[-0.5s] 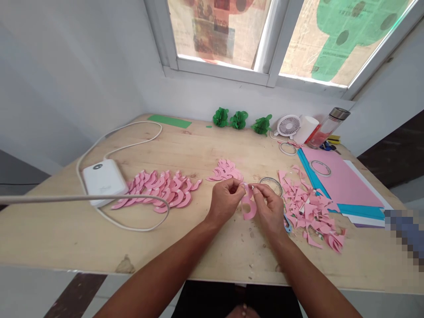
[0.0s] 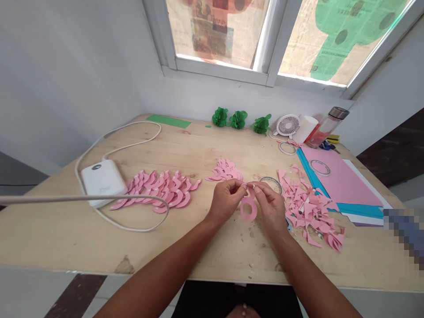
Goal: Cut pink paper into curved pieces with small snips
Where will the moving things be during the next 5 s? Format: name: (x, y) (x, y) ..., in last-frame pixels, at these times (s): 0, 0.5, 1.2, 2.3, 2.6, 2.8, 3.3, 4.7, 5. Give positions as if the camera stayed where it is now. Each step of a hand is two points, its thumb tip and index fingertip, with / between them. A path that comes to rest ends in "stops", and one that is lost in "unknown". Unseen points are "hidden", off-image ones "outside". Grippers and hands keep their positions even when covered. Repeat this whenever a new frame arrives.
curved pink paper piece: (249, 206) (250, 205) (252, 199) (248, 193) (249, 193) (247, 189) stops
left hand: (247, 188)/(248, 193) (249, 188)/(248, 195) (257, 198)/(255, 196) (250, 190)/(248, 191) (250, 191)/(249, 197) (248, 188)/(246, 194) stops
right hand: (255, 189)/(247, 185) (258, 187)/(250, 186) (261, 186)/(253, 182) (259, 187)/(252, 186) (258, 188)/(253, 186) (255, 189)/(255, 184) (251, 193)/(253, 182) (252, 191)/(252, 195) (251, 191)/(252, 196)

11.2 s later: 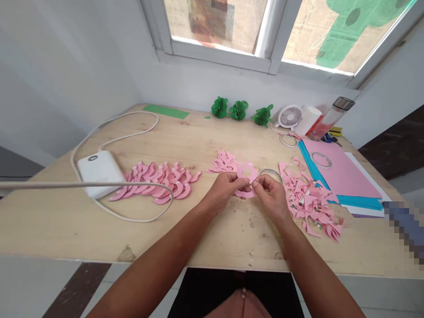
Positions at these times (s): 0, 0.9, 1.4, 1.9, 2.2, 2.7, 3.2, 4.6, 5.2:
curved pink paper piece: (248, 181) (248, 182) (248, 182) (249, 182) (250, 182) (251, 183) (250, 181) (252, 186) (253, 190)
left hand: (252, 181)/(250, 188) (252, 182)/(250, 187) (254, 183)/(251, 186) (252, 184)/(251, 186) (252, 184)/(251, 186) (252, 185)/(252, 187) (252, 183)/(250, 187) (252, 181)/(248, 186) (258, 192)/(254, 197)

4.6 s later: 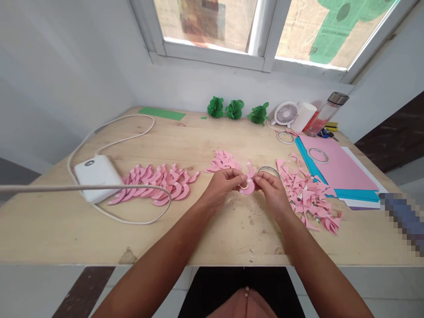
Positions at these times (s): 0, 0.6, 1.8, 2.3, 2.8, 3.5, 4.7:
curved pink paper piece: (250, 183) (251, 188) (169, 186) hidden hidden (179, 192) (179, 192)
left hand: (249, 178)/(245, 183) (256, 189)/(252, 194) (172, 187)/(174, 183) (180, 191)/(183, 185) (206, 185)/(208, 183) (234, 186)/(238, 181) (233, 184)/(237, 179)
right hand: (254, 178)/(253, 183) (254, 175)/(255, 181) (257, 174)/(256, 176) (263, 171)/(261, 173) (292, 162)/(291, 163) (294, 176)/(290, 177) (276, 184)/(275, 186)

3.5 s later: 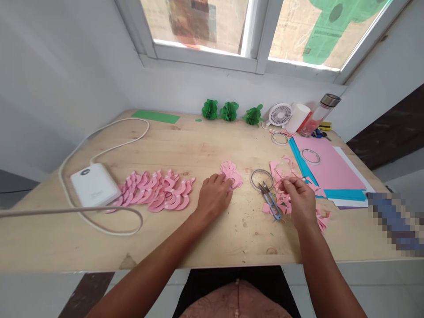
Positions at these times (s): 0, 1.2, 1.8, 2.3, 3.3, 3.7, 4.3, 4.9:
curved pink paper piece: hidden hidden hidden hidden (226, 183) (231, 182) (243, 188) (245, 189)
left hand: (228, 190)/(232, 186) (227, 189)/(232, 183) (227, 189)/(232, 183) (227, 189)/(231, 183) (225, 184)/(227, 182) (229, 183)/(230, 185) (243, 181)/(241, 181) (245, 177)/(244, 178)
right hand: (284, 182)/(281, 182) (268, 187)/(268, 189) (267, 187)/(265, 189) (271, 184)/(269, 186) (274, 184)/(273, 186) (271, 181)/(269, 181) (246, 176)/(247, 178) (247, 176)/(247, 179)

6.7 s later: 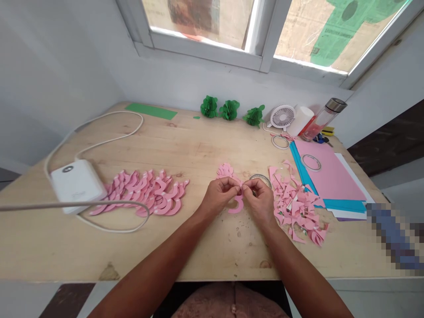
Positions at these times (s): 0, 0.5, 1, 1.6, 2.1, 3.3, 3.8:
left hand: (243, 189)/(240, 191) (243, 189)/(240, 192) (243, 189)/(241, 192) (241, 189)/(240, 192) (242, 189)/(241, 193) (242, 195)/(239, 198) (241, 202)/(243, 202)
right hand: (244, 187)/(244, 188) (244, 187)/(244, 189) (244, 187)/(243, 189) (246, 188)/(243, 189) (250, 186)/(247, 183) (262, 185)/(259, 186) (263, 201)/(267, 205)

